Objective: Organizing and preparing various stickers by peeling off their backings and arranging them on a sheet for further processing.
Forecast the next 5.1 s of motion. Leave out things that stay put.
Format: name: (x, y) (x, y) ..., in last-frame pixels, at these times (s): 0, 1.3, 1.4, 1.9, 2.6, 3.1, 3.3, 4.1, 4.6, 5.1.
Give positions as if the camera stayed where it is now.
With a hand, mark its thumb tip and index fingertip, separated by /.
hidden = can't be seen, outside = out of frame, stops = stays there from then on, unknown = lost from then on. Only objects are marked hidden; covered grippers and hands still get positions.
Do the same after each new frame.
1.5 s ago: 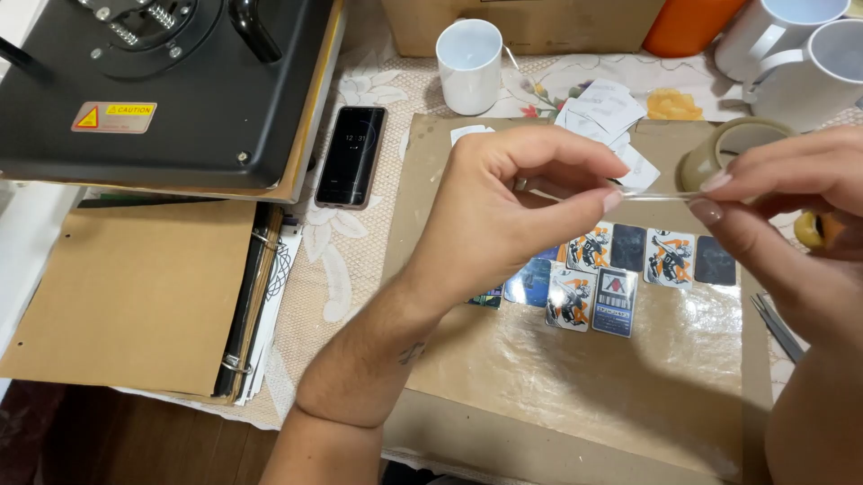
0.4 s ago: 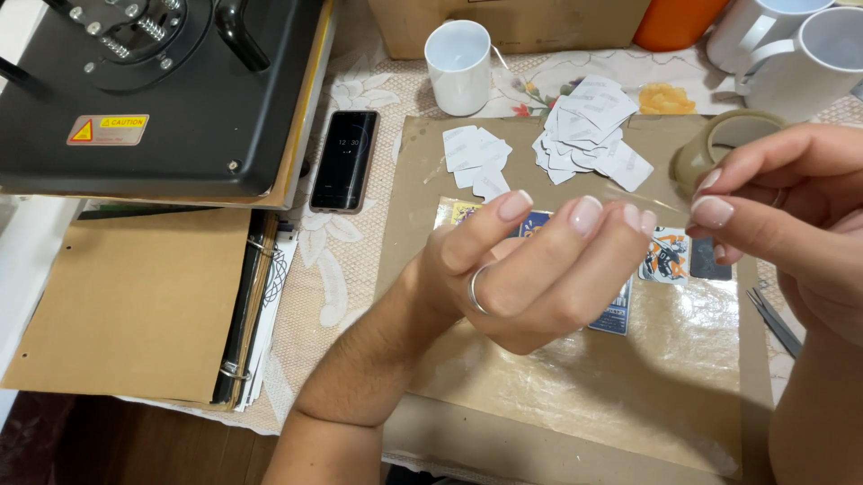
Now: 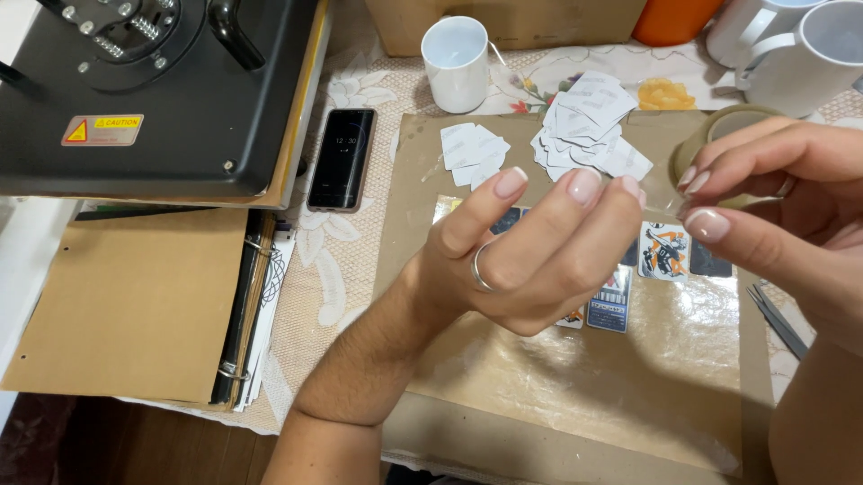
clear tape strip: (661, 213) (641, 190) (650, 199) (650, 208) (657, 213) (671, 236) (653, 190) (563, 124) (557, 297) (639, 283)
black-handled scissors: (779, 323) (779, 323) (779, 323) (779, 323) (779, 323) (779, 323) (779, 323) (785, 333) (819, 412) (655, 384)
left hand: (628, 220)/(637, 187) (595, 190)/(601, 202) (614, 184)/(626, 181) (614, 197)/(615, 184) (623, 217)/(623, 203) (636, 241)/(649, 137) (624, 203)/(624, 188) (545, 152)/(537, 130) (552, 301)/(552, 285) (613, 293)/(604, 290)
right hand: (692, 228)/(703, 190) (672, 213)/(684, 206) (671, 219)/(687, 209) (683, 226)/(708, 202) (695, 229)/(715, 200) (697, 230)/(702, 212) (719, 201)/(694, 167) (800, 382)/(801, 344) (851, 462)/(856, 398) (597, 419)/(632, 380)

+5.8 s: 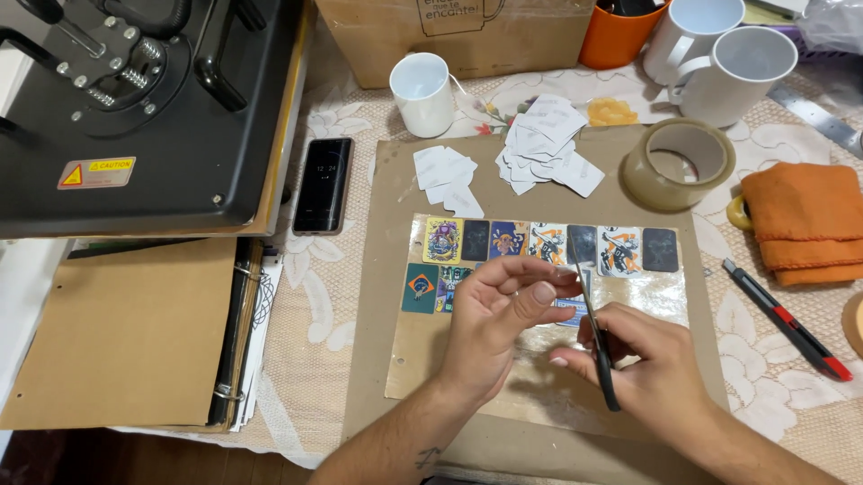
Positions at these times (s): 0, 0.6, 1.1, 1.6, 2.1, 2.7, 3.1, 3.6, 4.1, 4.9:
clear tape strip: (570, 273) (545, 277) hidden hidden hidden hidden hidden hidden hidden hidden
black-handled scissors: (597, 344) (583, 331) (742, 362) hidden hidden (719, 349) stops
blue Pokémon sticker: hidden hidden hidden (424, 167) (435, 149) (485, 285) (506, 323) (506, 334) (552, 336) (620, 308)
left hand: (550, 290)/(552, 274) (542, 285)/(540, 266) (427, 243)/(413, 209) (386, 237)/(368, 210) (377, 237)/(360, 209) (447, 306)/(417, 349) (469, 336)/(463, 449) (507, 441)/(507, 428) (515, 337)/(427, 277) (589, 337)/(598, 261)
right hand: (555, 359)/(589, 354) (590, 329)/(607, 339) (755, 411)/(752, 354) (426, 194)/(411, 158) (442, 142)/(429, 135) (529, 327)/(505, 303) (555, 372)/(528, 351) (519, 368)/(541, 370) (602, 363)/(592, 328) (631, 281)/(650, 259)

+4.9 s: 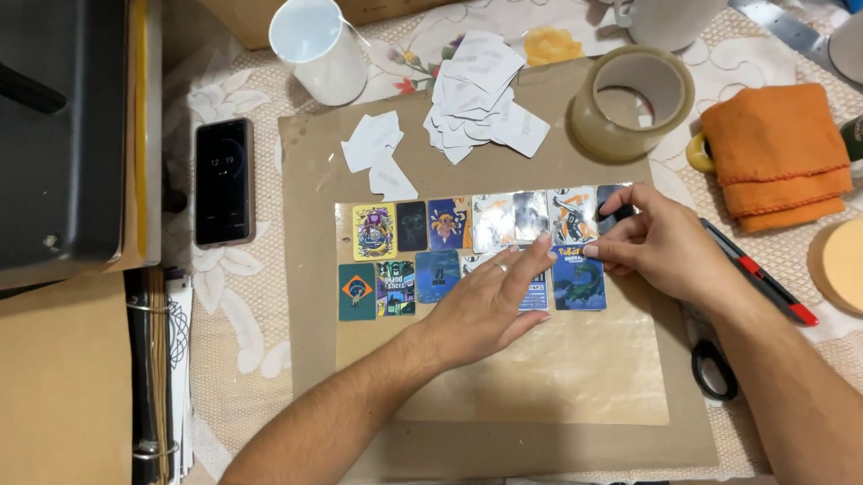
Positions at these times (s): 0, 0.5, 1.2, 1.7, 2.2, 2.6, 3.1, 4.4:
clear tape strip: hidden hidden hidden hidden hidden (276, 112) (254, 114) hidden
blue Pokémon sticker: (578, 278) (575, 279) (569, 277) (562, 286) stops
navy and orange sticker: hidden hidden hidden hidden hidden (365, 137) (376, 124) (373, 117)
pink die-cut sticker: hidden hidden hidden (315, 144) (315, 144) (306, 156) (298, 156) (296, 148)
white die-cut sticker with lettering: (391, 181) (391, 181) (391, 181) (391, 181) (393, 145) (397, 144) (407, 136) (407, 136)
left hand: (548, 318)/(546, 241) (548, 318)/(557, 252) (541, 317)/(538, 224) (355, 191)/(306, 122) (329, 177)/(274, 119) (320, 174)/(273, 127) (316, 179)/(247, 121) (297, 170)/(215, 129)
right hand: (586, 249)/(605, 221) (582, 251)/(603, 223) (575, 249)/(591, 231) (394, 163)/(379, 106) (396, 161)/(390, 114) (392, 124)/(393, 92) (390, 137)/(391, 99) (376, 120)/(373, 95)

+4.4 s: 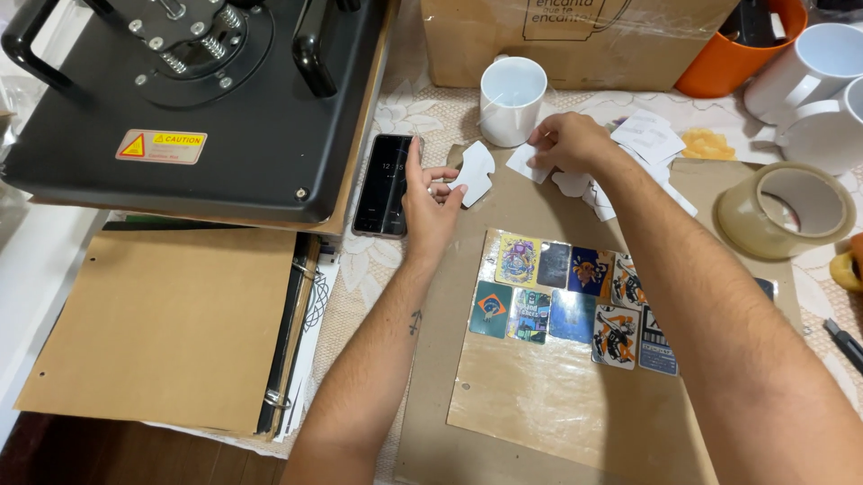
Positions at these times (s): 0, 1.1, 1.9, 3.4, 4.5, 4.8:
navy and orange sticker: (529, 163) (520, 203) (439, 195) stops
pink die-cut sticker: (473, 172) (483, 189) (491, 187) stops
white die-cut sticker with lettering: (570, 183) hidden (572, 177) (481, 201) stops
dark band photo sticker: hidden hidden hidden (680, 130) (633, 201) (633, 201)
green and pink cartoon sticker: hidden hidden hidden (672, 88) (589, 152) (589, 152)
left hand: (460, 190)/(411, 141) (479, 195)/(457, 147) (427, 183)/(388, 154) stops
right hand: (533, 167)/(534, 145) (540, 197)/(532, 204) (584, 197)/(581, 151) (684, 97)/(687, 110) (644, 166)/(646, 141) (674, 177)/(667, 176)

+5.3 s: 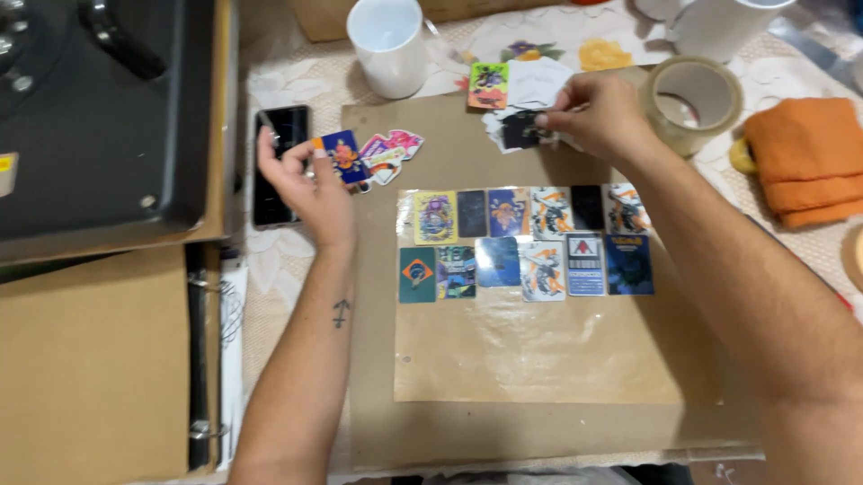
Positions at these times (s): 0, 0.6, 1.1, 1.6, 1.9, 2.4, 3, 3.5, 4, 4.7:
dark band photo sticker: (526, 128) (719, 342) (723, 245) (673, 257) (673, 261) (676, 261) (668, 263) stops
green and pink cartoon sticker: (488, 85) (488, 85) (488, 85) (488, 85) (488, 85) (488, 85) (488, 85) (488, 85) (479, 52) (703, 327)
right hand: (538, 119)/(555, 119) (711, 326)/(722, 327) (711, 218)/(705, 226) (667, 244)/(673, 237) (664, 253)/(678, 231) (674, 239)/(691, 229) (726, 201)/(720, 176) (560, 49)/(551, 47) (490, 37)/(497, 37) (732, 306)/(709, 252)

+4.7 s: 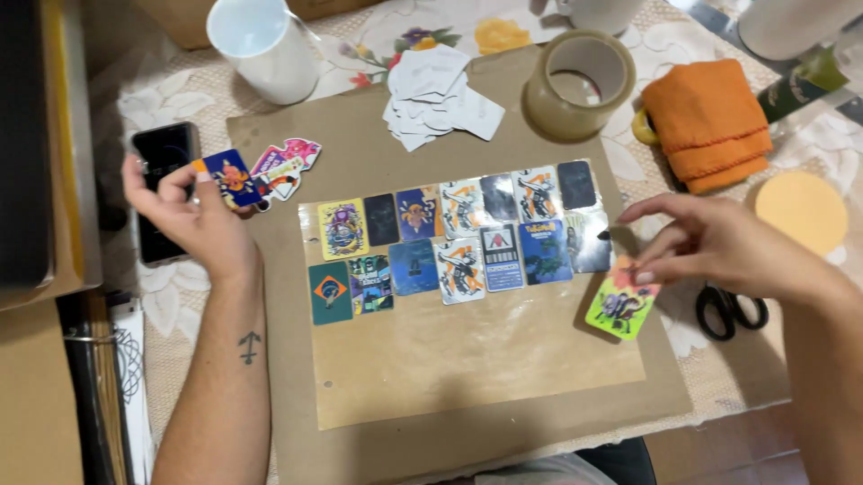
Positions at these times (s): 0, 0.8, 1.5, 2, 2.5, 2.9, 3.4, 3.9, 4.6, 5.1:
clear tape strip: (134, 154) (129, 153) (130, 154) (131, 154) (128, 149) (126, 147) (129, 144) (129, 143) (150, 139) (152, 136)
navy and orange sticker: (228, 179) (229, 181) (233, 178) (227, 179) (225, 180) (224, 179) (225, 177) (226, 177) (246, 176) (247, 173)
green and pink cartoon sticker: (623, 300) (369, 339) (531, 280) (603, 314) (599, 310) stops
left hand: (201, 181)/(130, 161) (202, 184)/(128, 163) (210, 183)/(136, 158) (198, 183)/(128, 162) (198, 181)/(126, 160) (196, 180)/(128, 159) (198, 178)/(128, 156) (198, 179)/(131, 158) (232, 178)/(142, 150) (232, 181)/(146, 147)
right hand: (646, 277)/(621, 225) (360, 318)/(362, 294) (540, 245)/(517, 228) (608, 292)/(604, 270) (599, 285)/(603, 267) (598, 269)/(581, 240) (613, 258)/(585, 239) (680, 190)/(677, 187) (433, 108)/(421, 54) (420, 60)/(412, 52)

